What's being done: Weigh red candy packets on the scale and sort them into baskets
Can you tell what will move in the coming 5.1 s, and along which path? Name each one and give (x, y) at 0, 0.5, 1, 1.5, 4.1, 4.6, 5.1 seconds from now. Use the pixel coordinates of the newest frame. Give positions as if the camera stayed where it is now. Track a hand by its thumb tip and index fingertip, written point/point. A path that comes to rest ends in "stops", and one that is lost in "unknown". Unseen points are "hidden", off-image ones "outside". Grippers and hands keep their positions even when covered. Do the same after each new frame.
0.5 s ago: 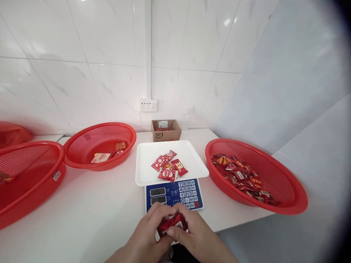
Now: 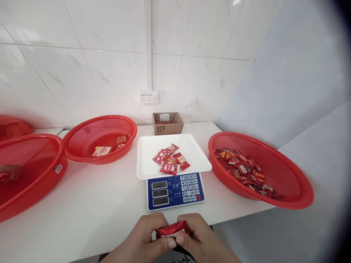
red perforated basket: (23, 172) (23, 172) (23, 172) (23, 172) hidden hidden (92, 160)
shiny red candy packet: (172, 230) (169, 232) (245, 161) hidden hidden hidden hidden
left hand: (177, 237)/(162, 242) (177, 240)/(160, 246) (163, 216)/(158, 230) (164, 221)/(157, 234) unknown
right hand: (174, 234)/(183, 242) (169, 235)/(182, 245) (240, 164)/(246, 161) (173, 170)/(166, 168) unknown

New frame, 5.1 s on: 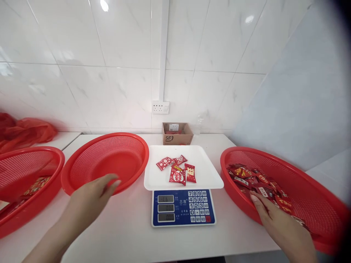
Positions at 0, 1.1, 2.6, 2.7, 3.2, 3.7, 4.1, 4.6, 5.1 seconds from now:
red packet with pale yellow label: (190, 173) (190, 173) (190, 173) (190, 173) (190, 173) (190, 173) (190, 173) (190, 173) (176, 164)
small red and white candy packet: (180, 160) (180, 160) (180, 160) (180, 160) (180, 160) (181, 159) (160, 159) (134, 157) (134, 157)
small red and yellow candy packet: (177, 168) (177, 168) (177, 168) (177, 168) (176, 167) (136, 168) (136, 168) hidden hidden
left hand: (116, 183)/(117, 181) (156, 162)/(157, 159) (143, 154)/(144, 150) (149, 157)/(152, 154) (171, 169)/(178, 167) (174, 161)/(176, 158) (167, 159)/(172, 158) (171, 169)/(183, 167) (170, 167)/(175, 161)

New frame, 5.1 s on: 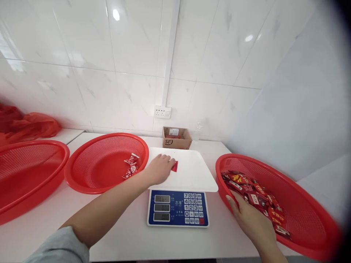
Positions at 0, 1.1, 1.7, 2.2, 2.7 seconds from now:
red perforated basket: (107, 161) (97, 139) (92, 137) stops
red perforated basket: (26, 175) (26, 175) (30, 198) (32, 215) (70, 204)
left hand: (168, 168)/(173, 163) (116, 147)/(117, 144) unknown

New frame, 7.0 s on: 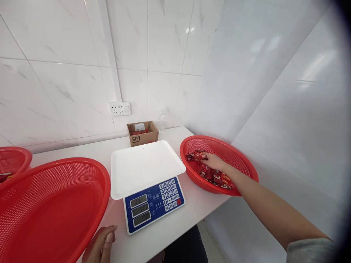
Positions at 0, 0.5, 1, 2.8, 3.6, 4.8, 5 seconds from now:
square red packet with gold circles: hidden (199, 142) (140, 168) stops
red packet with white label: hidden (200, 155) (153, 169) (150, 170) stops
red packet with pale lettering: hidden hidden hidden hidden (204, 156) (164, 157) (161, 162)
right hand: (202, 160)/(199, 159) (198, 147)/(197, 146) (150, 162)/(149, 157) (211, 168)/(206, 163) (200, 158)/(200, 159) (159, 149)/(157, 151) (162, 149)/(160, 151)

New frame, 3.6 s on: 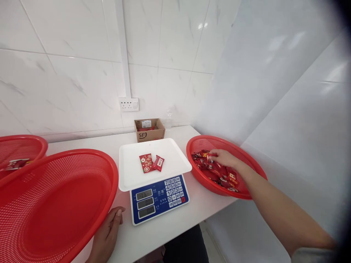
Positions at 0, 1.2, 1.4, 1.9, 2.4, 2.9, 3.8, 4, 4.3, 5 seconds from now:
red packet with pale lettering: (211, 156) (170, 154) (167, 158) (168, 165) stops
bright orange-red candy packet: hidden hidden hidden hidden hidden hidden hidden hidden (211, 172) (167, 214)
left hand: (121, 213)/(123, 211) (121, 212)/(124, 211) (122, 212)/(125, 211) (122, 212)/(124, 211) (121, 212)/(124, 212) (121, 211)/(124, 211) (121, 209)/(122, 210) (121, 210)/(123, 210) (122, 209)/(123, 210) (159, 226)/(163, 221)
right hand: (207, 157)/(207, 158) (166, 145)/(164, 147) (169, 146)/(166, 147) (159, 156)/(157, 158) (148, 164)/(145, 167) (163, 151)/(159, 152) (215, 170)/(214, 167) unknown

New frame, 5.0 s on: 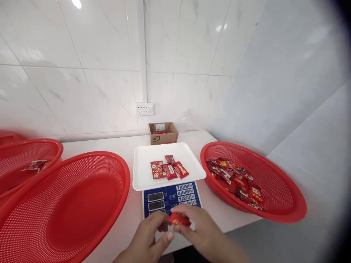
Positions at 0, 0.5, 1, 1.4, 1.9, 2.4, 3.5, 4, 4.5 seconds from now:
bright orange-red candy packet: (178, 219) (171, 232) (172, 235) (163, 234) (169, 225) (171, 225) (172, 238) (163, 242) (173, 175)
left hand: (170, 230)/(173, 226) (169, 231)/(174, 251) (164, 238)/(170, 256) (167, 228)/(161, 244) (166, 224)/(166, 244) (171, 225)/(170, 243) (163, 228)/(161, 253) (159, 245)/(156, 260) (154, 234)/(155, 248)
right hand: (179, 221)/(174, 214) (162, 240)/(168, 243) (163, 235)/(175, 250) (167, 230)/(171, 249) (165, 229)/(168, 242) (163, 220)/(175, 243) (161, 240)/outside (158, 242)/outside (176, 175)/(173, 178)

